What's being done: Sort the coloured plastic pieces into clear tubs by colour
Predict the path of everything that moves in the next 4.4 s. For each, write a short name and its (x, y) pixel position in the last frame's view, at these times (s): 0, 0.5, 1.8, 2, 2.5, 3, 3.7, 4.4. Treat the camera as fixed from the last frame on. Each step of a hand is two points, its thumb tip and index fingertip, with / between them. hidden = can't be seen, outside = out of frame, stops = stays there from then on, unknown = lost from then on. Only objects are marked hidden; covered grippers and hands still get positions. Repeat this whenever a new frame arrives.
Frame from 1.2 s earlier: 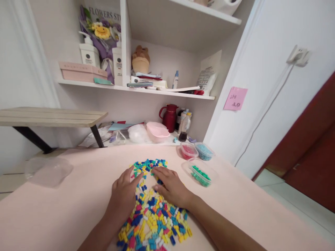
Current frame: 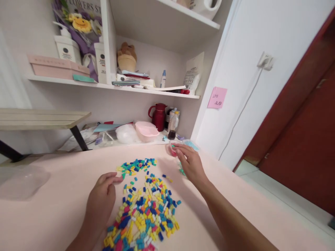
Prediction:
left hand: (111, 185)/(122, 182) (111, 183)/(119, 182) (122, 185)/(123, 172) (127, 188)/(132, 178) (122, 183)/(128, 176) (119, 187)/(128, 177) (117, 189)/(128, 179) (118, 187)/(128, 181)
right hand: (177, 150)/(171, 151) (189, 145)/(185, 153) (154, 181)/(149, 182) (154, 181)/(150, 180) (154, 181)/(147, 173) (152, 181)/(146, 182) (136, 178)/(132, 175) (139, 179)/(136, 180)

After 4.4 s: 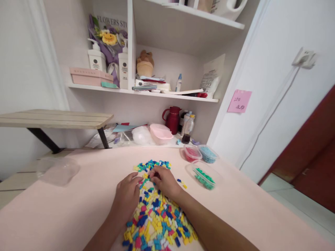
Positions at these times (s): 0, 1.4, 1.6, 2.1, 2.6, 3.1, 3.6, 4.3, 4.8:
small green plastic piece: hidden (149, 176) (150, 178) (151, 173) (159, 164) hidden hidden hidden hidden
right hand: (154, 180)/(151, 180) (153, 178)/(149, 177) (153, 180)/(148, 179) (155, 174)/(154, 175) (159, 164)/(159, 165) (202, 158)/(198, 159) (174, 164)/(168, 163) (156, 189)/(154, 188) (156, 187)/(150, 185)

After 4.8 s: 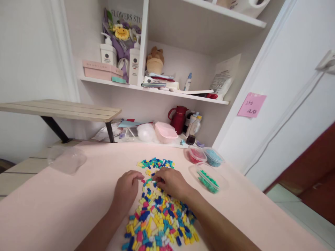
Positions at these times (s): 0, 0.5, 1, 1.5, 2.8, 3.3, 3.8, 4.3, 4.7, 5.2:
small green plastic piece: (153, 181) (155, 181) (156, 183) (180, 167) hidden hidden hidden hidden hidden hidden
small green plastic piece: hidden hidden hidden hidden hidden hidden (164, 178) (219, 161) (213, 169) hidden
right hand: (159, 185)/(153, 182) (160, 181)/(153, 181) (157, 186)/(158, 185) (178, 165)/(180, 167) (175, 187)/(167, 185) (156, 180)/(146, 177) (169, 179)/(165, 180) (222, 162)/(218, 162) (219, 168)/(214, 167) (173, 183)/(169, 169)

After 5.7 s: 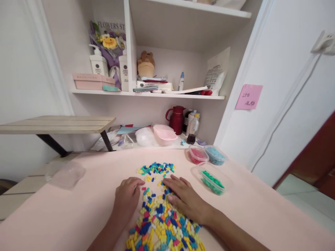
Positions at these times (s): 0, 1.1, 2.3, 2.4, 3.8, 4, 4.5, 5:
left hand: (135, 188)/(144, 186) (143, 193)/(146, 191) (134, 188)/(145, 185) (133, 188)/(143, 186) (135, 185)/(140, 185) (134, 186)/(140, 185) stops
right hand: (167, 199)/(162, 183) (164, 197)/(156, 196) (163, 200)/(154, 196) (162, 200)/(154, 195) (210, 162)/(207, 169) (194, 175)/(188, 177) (173, 236)/(159, 198) outside

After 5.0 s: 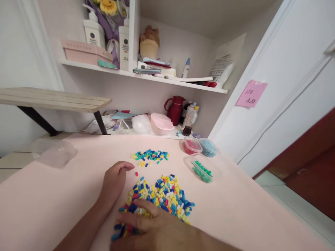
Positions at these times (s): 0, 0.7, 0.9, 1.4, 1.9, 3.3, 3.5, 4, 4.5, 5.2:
pile of mixed coloured plastic pieces: (156, 204) (158, 195) (155, 198) stops
left hand: (125, 169)/(132, 168) (128, 168)/(134, 168) (124, 167)/(132, 165) (131, 169)/(135, 162) (132, 168)/(136, 162) (128, 168)/(135, 163) (126, 169)/(135, 166) (128, 170)/(136, 169) stops
right hand: outside (149, 208)/(140, 201) (172, 168)/(163, 164) (167, 168)/(160, 169) (173, 163)/(165, 165) (171, 157)/(167, 146) (163, 159)/(160, 148) (171, 163)/(164, 156) (175, 165)/(169, 164) (173, 164)/(167, 156)

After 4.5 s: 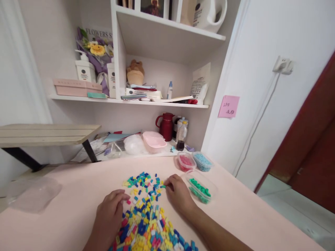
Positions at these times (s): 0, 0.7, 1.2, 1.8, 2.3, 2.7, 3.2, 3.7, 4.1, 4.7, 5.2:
small green plastic piece: hidden hidden hidden hidden hidden hidden (155, 197) (156, 199) (156, 198) (166, 184) hidden
right hand: (171, 188)/(165, 187) (169, 188)/(161, 179) (166, 190)/(159, 186) (168, 192)/(165, 192) (201, 172)/(195, 171) (160, 191)/(151, 192) (162, 197)/(156, 200) (159, 202)/(154, 198) (158, 201)/(155, 199) (169, 185)/(168, 185) (195, 173)/(190, 172)

